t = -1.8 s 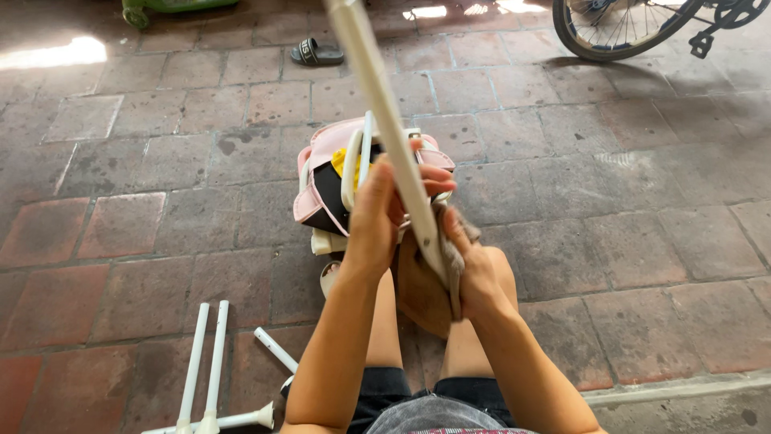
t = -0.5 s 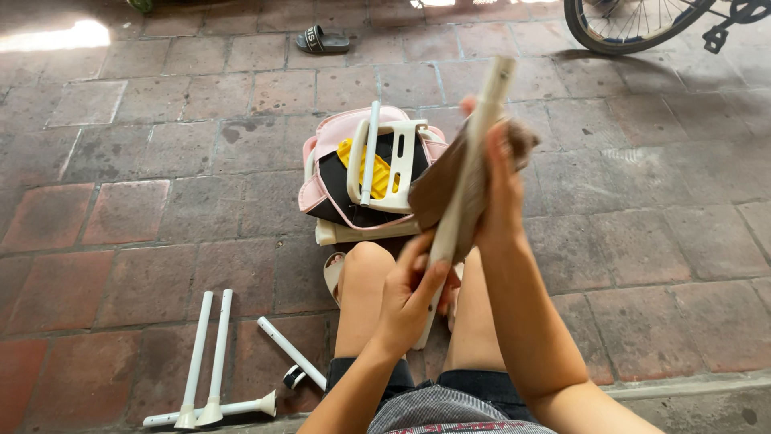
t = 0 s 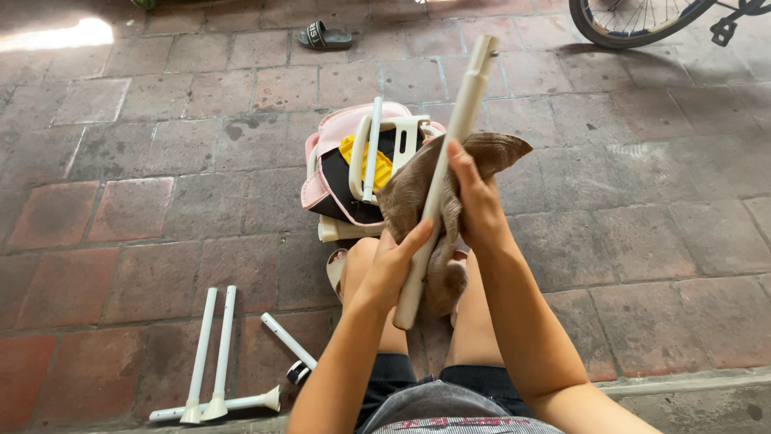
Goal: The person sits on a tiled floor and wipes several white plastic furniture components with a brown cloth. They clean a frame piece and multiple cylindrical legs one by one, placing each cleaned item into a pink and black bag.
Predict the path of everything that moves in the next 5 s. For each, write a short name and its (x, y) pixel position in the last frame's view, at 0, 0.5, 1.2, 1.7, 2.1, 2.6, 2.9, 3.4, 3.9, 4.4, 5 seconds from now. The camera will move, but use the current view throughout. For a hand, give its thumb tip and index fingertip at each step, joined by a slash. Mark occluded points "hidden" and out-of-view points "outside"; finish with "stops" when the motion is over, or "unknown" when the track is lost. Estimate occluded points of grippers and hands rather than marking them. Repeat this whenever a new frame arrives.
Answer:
brown cloth: (440, 199) (412, 198) (386, 199) (384, 206) (381, 273) (357, 273) (381, 281) (386, 281) (371, 224) (369, 215) (297, 156)
white tube with narrowed end: (446, 183) (384, 154) (446, 146) (504, 132) (424, 206) (423, 212) (409, 220) (422, 213) (402, 207) (365, 218) (360, 243)
left hand: (430, 221)/(420, 209) (389, 195)/(391, 191) (340, 162)/(360, 152) (329, 197)/(304, 162) (332, 273)/(317, 274) (306, 246)/(299, 252) (378, 248)/(368, 236) (387, 275)/(368, 270) (350, 209)/(362, 213) (359, 214)/(378, 208) (278, 143)/(311, 146)
right hand: (454, 150)/(434, 151) (408, 270)/(414, 255) (432, 204)/(424, 212) (462, 199)/(476, 199) (449, 288)/(453, 281) (432, 295)/(439, 293) (418, 292)/(425, 290) (458, 256)/(436, 288) (442, 265)/(423, 300) (415, 292)/(407, 322) (424, 319)/(425, 347)

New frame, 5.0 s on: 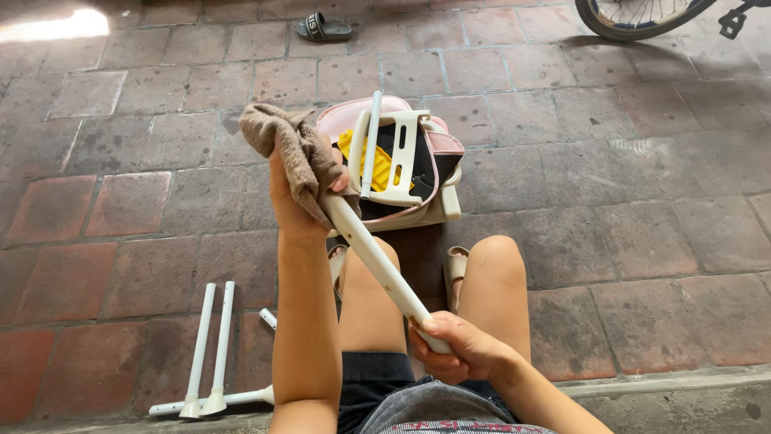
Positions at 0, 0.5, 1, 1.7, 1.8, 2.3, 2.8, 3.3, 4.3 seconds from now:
brown cloth: (295, 151) (286, 153) (381, 193) (426, 214) (435, 220) (408, 236) (387, 214) (360, 154) (379, 170)
white tube with narrowed end: (361, 241) (380, 208) (366, 165) (414, 127) (472, 124) (560, 145) (552, 132) (410, 241) (392, 176)
left hand: (275, 137)/(310, 140) (258, 153)/(280, 132) (381, 179)/(396, 181) (459, 222)/(458, 215) (455, 236)/(445, 225) (395, 213)/(423, 210) (402, 210)/(404, 208) (377, 152)/(383, 143) (399, 172)/(402, 161)
right hand: (427, 319)/(428, 348) (432, 294)/(435, 295) (411, 273)/(419, 275) (505, 239)/(503, 205) (549, 203)/(530, 166) (635, 79)/(606, 98) (552, 105)/(541, 122) (391, 253)/(390, 231) (426, 268)/(410, 266)

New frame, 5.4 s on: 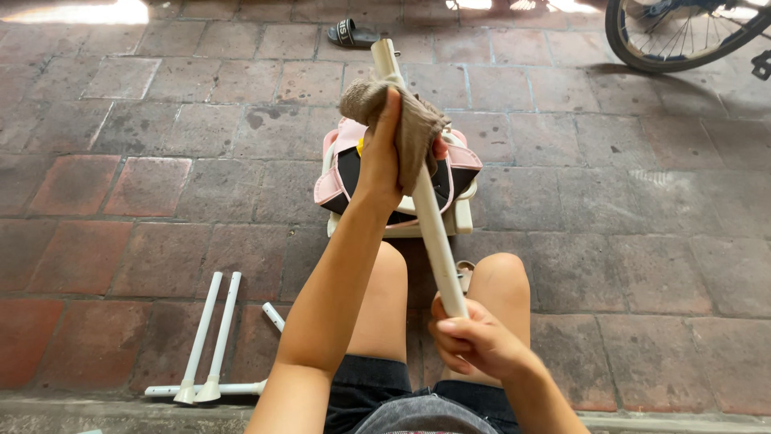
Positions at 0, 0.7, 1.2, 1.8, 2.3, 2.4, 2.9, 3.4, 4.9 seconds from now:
brown cloth: (400, 123) (357, 124) (412, 192) (418, 241) (454, 298) (448, 305) (460, 275) (449, 237) (540, 146)
white tube with narrowed end: (422, 193) (403, 199) (426, 184) (448, 183) (499, 223) (495, 224) (471, 206) (423, 172) (496, 202)
left hand: (396, 94)/(426, 115) (317, 104)/(376, 109) (423, 198)/(443, 175) (430, 234)/(446, 240) (463, 266)/(475, 272) (469, 274)/(475, 273) (481, 276)/(477, 253) (455, 219)/(444, 184) (464, 282)/(449, 266)
right hand: (443, 320)/(446, 320) (431, 313)/(449, 323) (458, 332)/(452, 351) (535, 212)/(495, 203) (519, 219)/(473, 218) (508, 221)/(466, 223) (477, 199)/(449, 207) (466, 243)/(446, 238) (543, 141)/(526, 141)

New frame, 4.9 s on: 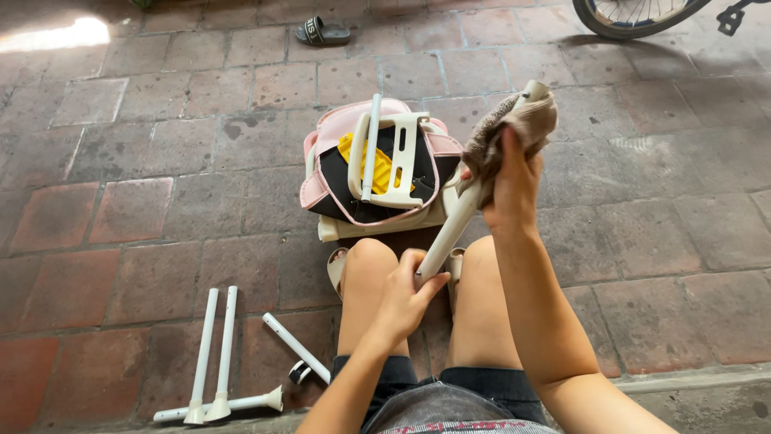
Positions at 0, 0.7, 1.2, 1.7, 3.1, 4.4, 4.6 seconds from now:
brown cloth: (508, 133) (506, 132) (494, 143) (454, 188) (424, 249) (399, 184) (394, 174)
white tube with narrowed end: (472, 193) (469, 169) (505, 120) (401, 91) (381, 137) (383, 153) (385, 149)
left hand: (450, 276)/(434, 261) (439, 263)/(433, 264) (436, 241)/(436, 243) (388, 190)/(390, 173) (400, 183)/(387, 159) (376, 172)/(373, 159) (371, 161)/(365, 149)
right hand: (511, 127)/(495, 129) (491, 127)/(487, 120) (499, 135)/(486, 128) (442, 209)/(435, 204) (418, 257)/(414, 249) (396, 190)/(405, 190) (390, 180)/(395, 179)

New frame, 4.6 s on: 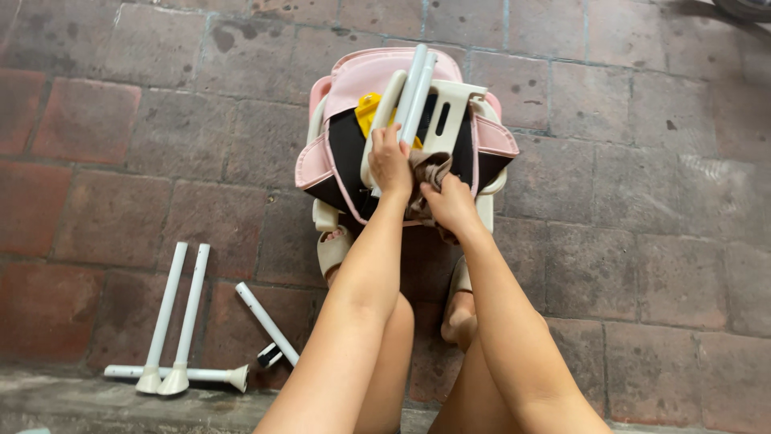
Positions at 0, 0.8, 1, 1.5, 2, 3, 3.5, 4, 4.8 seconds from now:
brown cloth: (429, 175) (288, 178) (270, 209) (252, 202) (261, 184) (308, 174) (304, 177) (525, 278) outside
white tube with narrowed end: (417, 102) (419, 122) stops
white tube leg with holes: (267, 324) (267, 324) (286, 290) (281, 283) (232, 189) (291, 178) (307, 175) (436, 316) hidden
left hand: (401, 142)/(397, 123) (293, 293)/(294, 293) (303, 321)/(299, 325) (312, 303)/(304, 310) (272, 260)/(258, 252) (261, 303)/(250, 305) (256, 268)/(275, 269) (396, 393)/(443, 390) outside
right hand: (422, 184)/(429, 179) (288, 155)/(279, 163) (270, 186)/(263, 194) (256, 183)/(245, 191) (234, 197)/(258, 177) (303, 150)/(310, 153) (312, 155)/(323, 155) (574, 297)/(529, 257) outside

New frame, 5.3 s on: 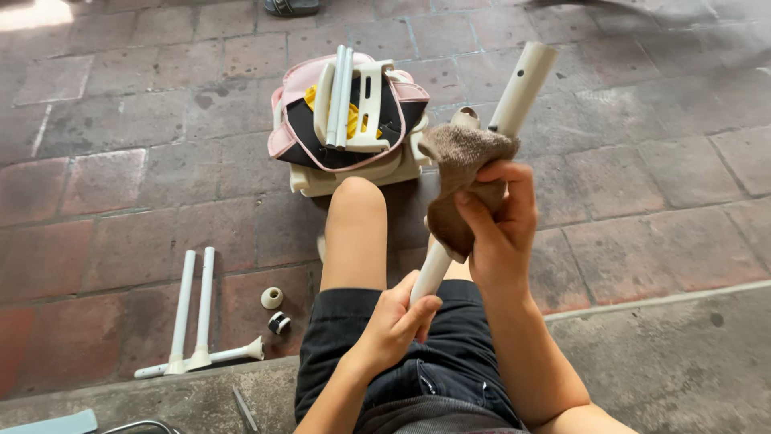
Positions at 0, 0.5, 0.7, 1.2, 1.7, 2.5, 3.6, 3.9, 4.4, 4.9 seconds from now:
brown cloth: (464, 175) (429, 233) (454, 206) (528, 109) (487, 45) (392, 148) (413, 178) (458, 129) (457, 128) (370, 128)
white tube leg with holes: (476, 181) (458, 179) (490, 163) (471, 158) (434, 155) (370, 108) (309, 97) (294, 98) (293, 134) (284, 117)
left hand: (440, 292)/(436, 299) (414, 263)/(450, 275) (444, 271)/(453, 278) (410, 283)/(422, 286) (355, 257)/(375, 305) (321, 45)/(353, 35) (241, 32)/(274, 57) (198, 52)/(237, 76) (180, 117)/(222, 125) (255, 98)/(292, 112)
right hand: (461, 201)/(484, 180) (434, 250)/(446, 231) (459, 216)/(478, 197) (519, 77)/(484, 80) (490, 47)/(454, 52) (395, 109)/(364, 141) (395, 179)/(397, 172) (447, 116)/(437, 124) (456, 109)/(437, 118) (366, 154)/(378, 150)

